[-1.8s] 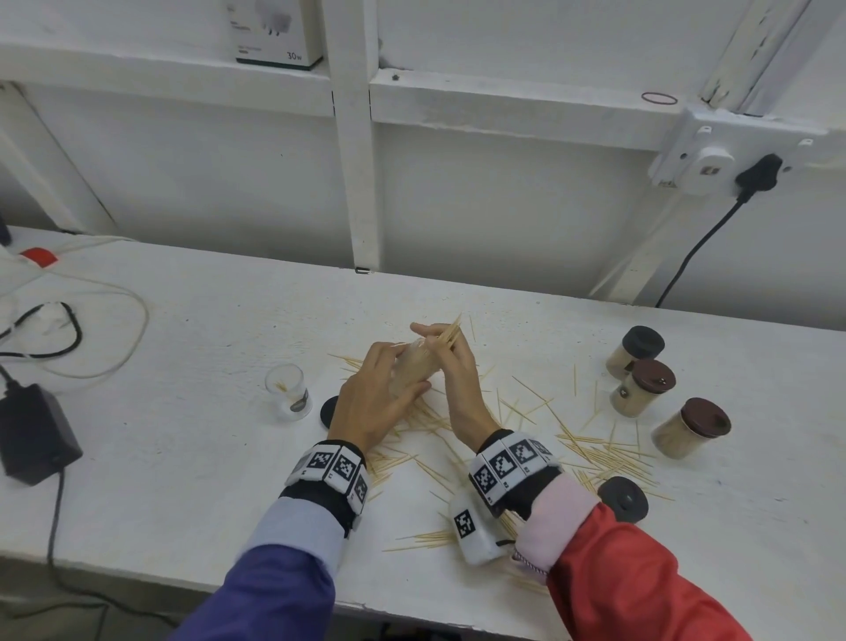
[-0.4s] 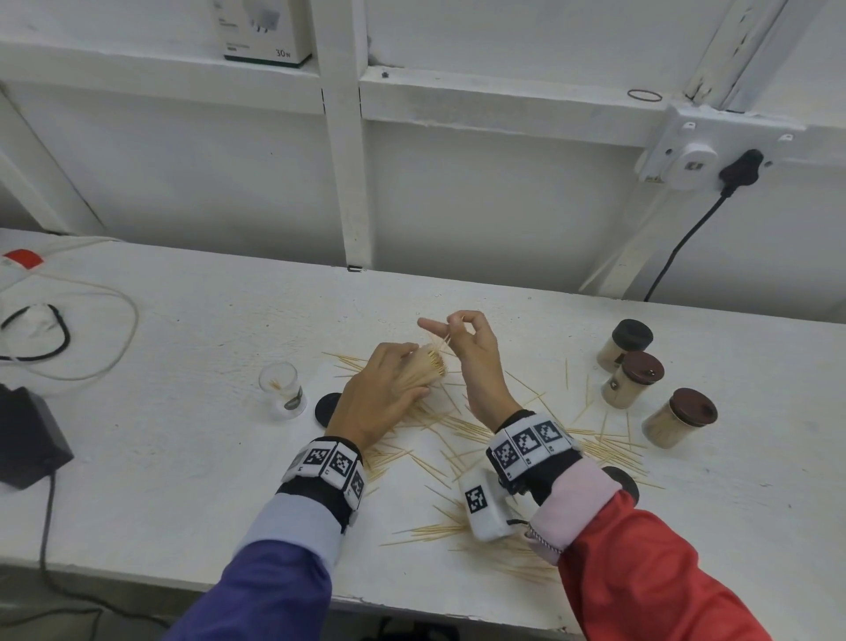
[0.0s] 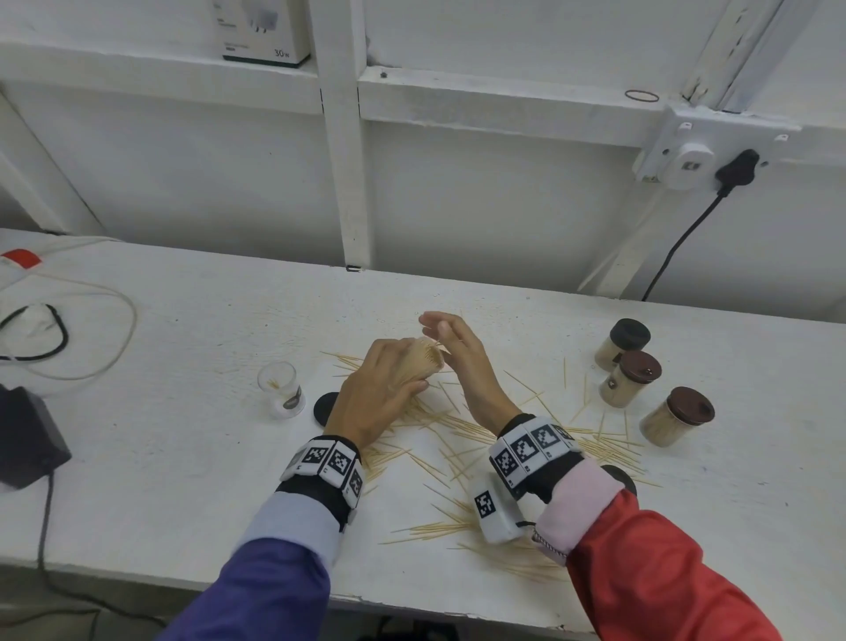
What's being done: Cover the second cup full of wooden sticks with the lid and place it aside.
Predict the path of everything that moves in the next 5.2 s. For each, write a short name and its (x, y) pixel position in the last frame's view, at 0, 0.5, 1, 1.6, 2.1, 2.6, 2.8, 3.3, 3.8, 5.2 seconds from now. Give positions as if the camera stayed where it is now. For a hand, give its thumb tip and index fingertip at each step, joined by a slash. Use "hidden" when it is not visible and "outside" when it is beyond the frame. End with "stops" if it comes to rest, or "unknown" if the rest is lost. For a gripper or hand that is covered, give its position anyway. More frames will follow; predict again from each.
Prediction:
clear cup full of wooden sticks: (418, 361) (418, 367) (419, 365) (362, 339) (354, 342) (389, 353) (401, 357) (411, 366) (417, 370) (425, 379)
small bunch of wooden sticks: hidden hidden hidden hidden (368, 395) (412, 398) (439, 382) (456, 352) (441, 356) (443, 366)
left hand: (427, 380)/(414, 342) (431, 383)/(414, 346) (422, 385)/(411, 337) (369, 357)/(350, 321) (364, 359)/(343, 324) (394, 372)/(379, 337) (405, 374)/(392, 339) (416, 382)/(405, 346) (420, 384)/(409, 347) (428, 394)/(420, 354)
right hand: (441, 323)/(422, 320) (414, 341)/(413, 327) (422, 371)/(424, 342) (369, 435)/(388, 370) (398, 384)/(401, 393) (436, 388)/(433, 394) (461, 394)/(456, 395) (463, 355)/(469, 365) (449, 357)/(462, 374) (458, 363)/(427, 332)

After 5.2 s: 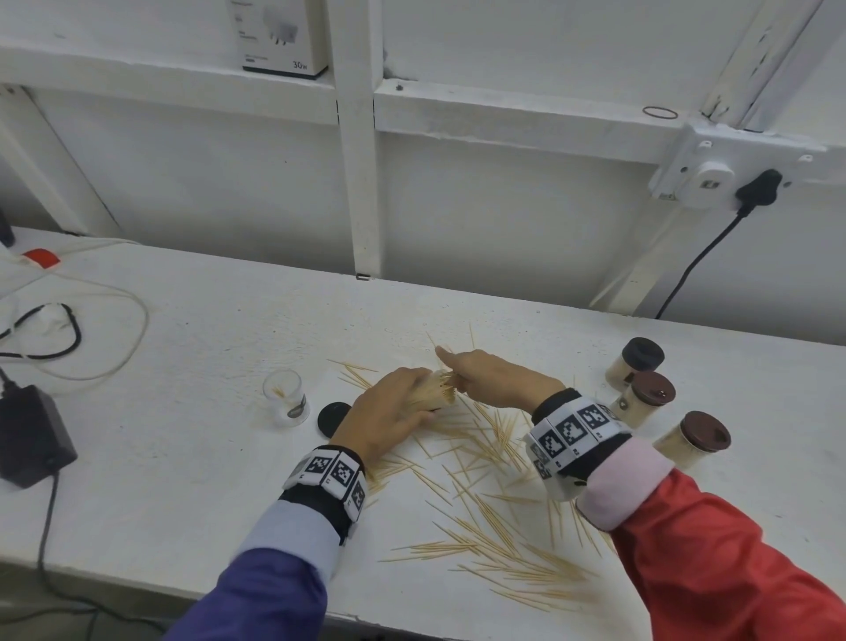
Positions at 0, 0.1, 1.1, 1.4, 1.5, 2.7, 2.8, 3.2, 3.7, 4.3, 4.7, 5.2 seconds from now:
small bunch of wooden sticks: (449, 379) (448, 380) (454, 381) (452, 373) (451, 374) (448, 360) (442, 367) hidden hidden hidden hidden hidden
left hand: (434, 408)/(427, 367) (434, 409)/(426, 367) (436, 409)/(427, 366) (435, 407)/(424, 365) (435, 407)/(423, 365) (434, 404)/(420, 364) (436, 405)/(421, 366) (435, 399)/(418, 361) (438, 402)/(427, 366) (440, 400)/(428, 363) (441, 400)/(428, 363) (430, 399)/(421, 348)
right hand: (465, 378)/(435, 345) (467, 387)/(433, 340) (466, 392)/(429, 352) (460, 382)/(452, 369) (456, 380)/(449, 373) (451, 361)/(437, 350) (456, 353)/(433, 341) (444, 341)/(432, 320) (424, 344)/(430, 328) (430, 366)/(424, 347) (447, 349)/(430, 341) (438, 393)/(438, 357)

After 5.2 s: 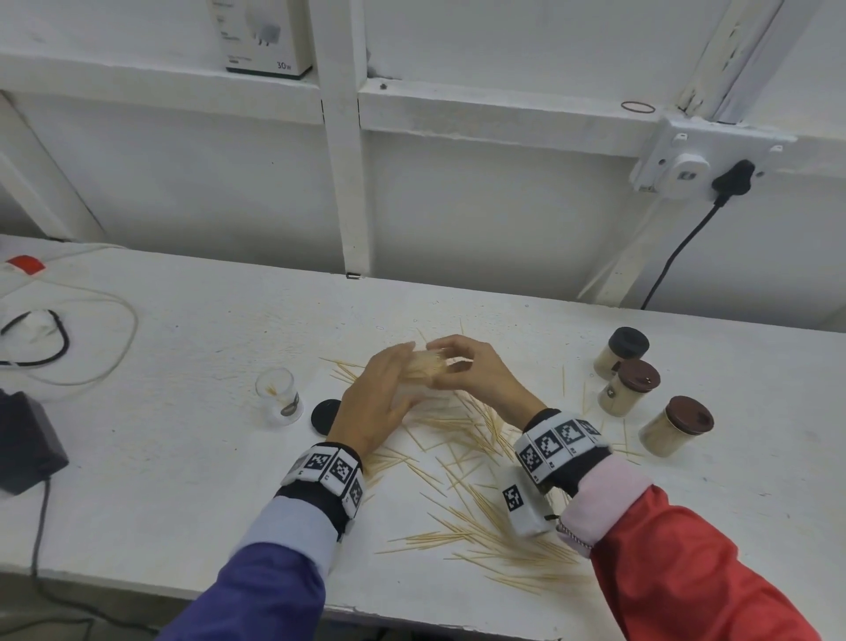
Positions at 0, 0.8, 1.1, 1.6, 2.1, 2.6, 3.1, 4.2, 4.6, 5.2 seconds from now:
clear cup full of wooden sticks: (422, 370) (421, 382) (421, 384) (421, 386) (427, 396) (427, 397) (428, 398) (434, 405) (439, 411) (441, 414)
small bunch of wooden sticks: hidden hidden hidden (455, 422) (458, 424) (467, 425) (470, 423) (467, 402) (462, 397) (460, 397)
left hand: (422, 393)/(412, 343) (422, 401)/(415, 360) (422, 402)/(414, 360) (425, 402)/(415, 360) (435, 416)/(423, 373) (433, 415)/(423, 373) (433, 417)/(423, 376) (434, 427)/(434, 382) (441, 432)/(438, 384) (439, 431)/(440, 386)
right hand: (430, 386)/(429, 350) (460, 443)/(497, 402) (461, 443)/(457, 396) (457, 443)/(475, 411) (468, 421)/(476, 413) (481, 427)/(480, 413) (488, 417)/(485, 420) (475, 404)/(474, 406) (470, 402)/(463, 392) (472, 402)/(459, 382)

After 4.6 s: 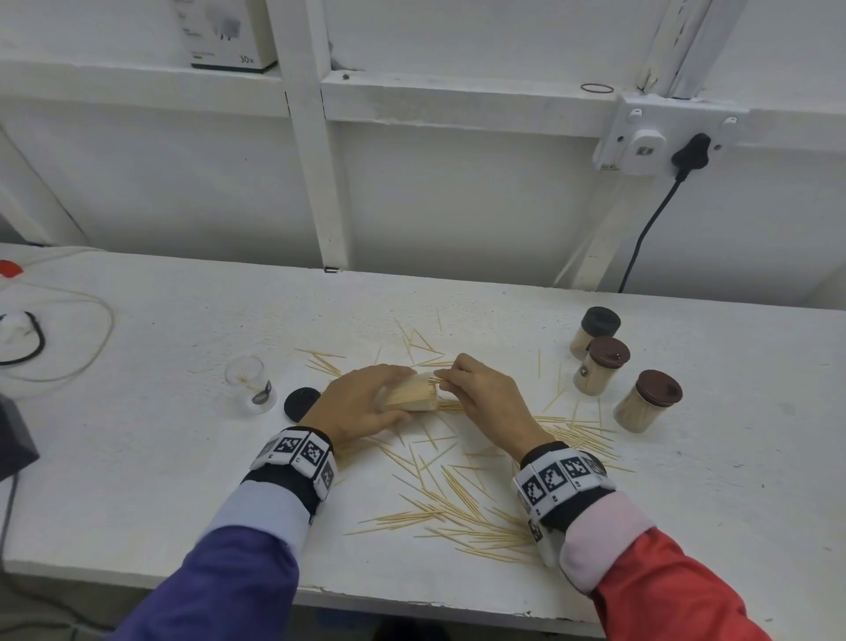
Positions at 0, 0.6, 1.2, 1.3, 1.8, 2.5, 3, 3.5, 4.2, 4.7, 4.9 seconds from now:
small bunch of wooden sticks: hidden hidden hidden hidden hidden hidden hidden (439, 406) (448, 378) (438, 385) (439, 390)
left hand: (412, 414)/(411, 368) (411, 414)/(413, 371) (413, 416)/(414, 371) (413, 417)/(414, 372) (415, 418)/(413, 375) (418, 419)/(418, 376) (412, 411)/(410, 371) (407, 397)/(399, 354) (406, 397)/(397, 356) (413, 411)/(414, 367) (413, 415)/(417, 371)
right hand: (441, 383)/(435, 375) (444, 384)/(432, 365) (448, 384)/(439, 373) (444, 385)/(445, 379) (458, 387)/(438, 386) (457, 386)/(439, 382) (449, 382)/(438, 379) (448, 414)/(450, 394) (460, 376)/(463, 379) (441, 383)/(443, 385) (440, 386)/(448, 384)

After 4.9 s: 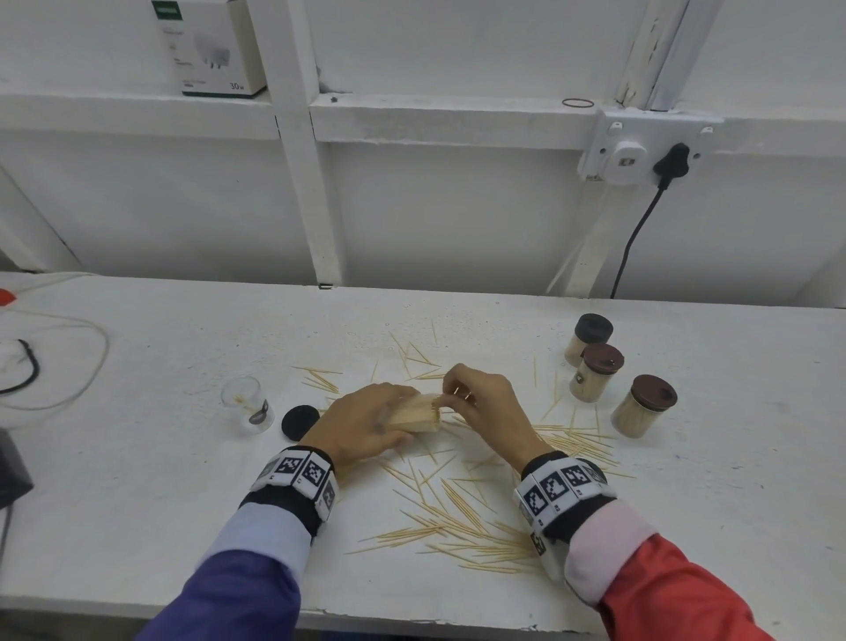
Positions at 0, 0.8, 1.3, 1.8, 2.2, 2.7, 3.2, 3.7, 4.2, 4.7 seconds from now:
clear cup full of wooden sticks: (412, 415) (412, 415) (412, 411) (399, 389) (389, 378) (400, 393) stops
round black lid: hidden hidden hidden hidden (583, 483) (496, 398) (414, 380) (415, 387) (410, 390) (407, 382)
left hand: (411, 430)/(414, 385) (412, 433)/(414, 389) (412, 432)/(411, 391) (415, 408)/(396, 373) (408, 398)/(381, 362) (416, 417)/(399, 380) (408, 420)/(401, 384) (417, 419)/(400, 389) (396, 426)/(395, 391) (400, 421)/(392, 386)
right hand: (437, 399)/(445, 397) (441, 400)/(437, 400) (434, 385)/(419, 380) (404, 397)/(400, 345) (542, 491)/(553, 443) (481, 416)/(475, 382) (431, 405)/(399, 375) (406, 403)/(405, 379) (413, 418)/(397, 383) (392, 395)/(390, 369)

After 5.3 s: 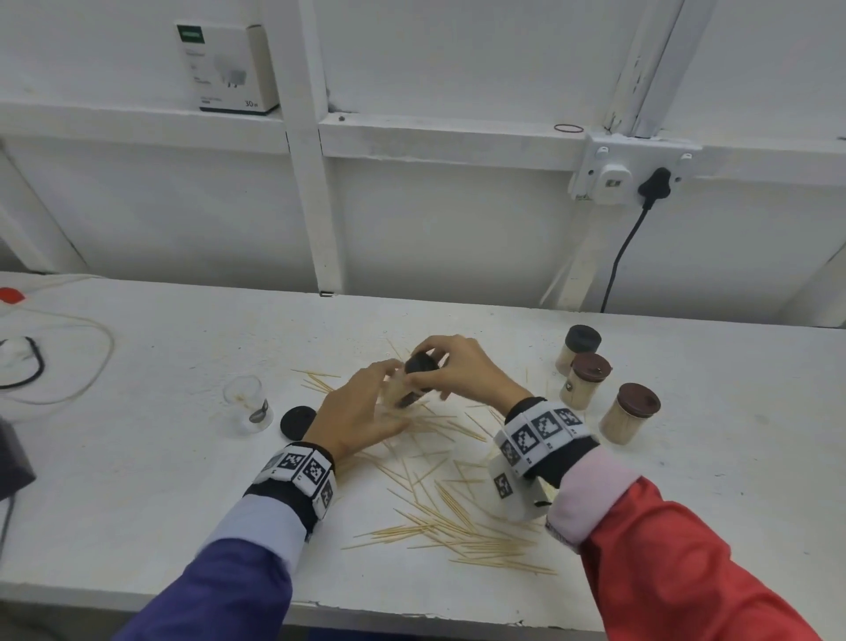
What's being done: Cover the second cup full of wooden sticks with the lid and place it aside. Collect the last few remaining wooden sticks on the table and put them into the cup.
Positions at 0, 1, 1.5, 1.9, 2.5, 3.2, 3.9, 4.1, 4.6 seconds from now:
clear cup full of wooden sticks: (408, 385) (498, 342) stops
round black lid: (420, 369) (502, 328) stops
nearly empty clear cup: (249, 402) (247, 400) (217, 398) (210, 397) (231, 394) (271, 396) (276, 400) (283, 401) (283, 399)
round black lid: (299, 423) (299, 423) (299, 422) (269, 396) (282, 386) stops
bunch of wooden sticks: hidden (330, 463) (330, 463) (330, 463) (330, 463) (317, 469) (308, 458) (305, 459) (312, 454)
left hand: (409, 416)/(398, 365) (271, 419)/(245, 366) (229, 418)/(226, 381) (205, 422)/(214, 379) (231, 416)/(240, 378) (267, 417)/(278, 381) (269, 419)/(280, 386) (274, 420)/(283, 392) (278, 417)/(288, 386)
right hand: (414, 375)/(418, 355) (333, 403)/(318, 369) (283, 426)/(281, 396) (263, 412)/(261, 388) (339, 377)/(328, 385) (317, 518)/(325, 442) (325, 447)/(323, 440) (335, 441)/(327, 438) (343, 431)/(332, 434)

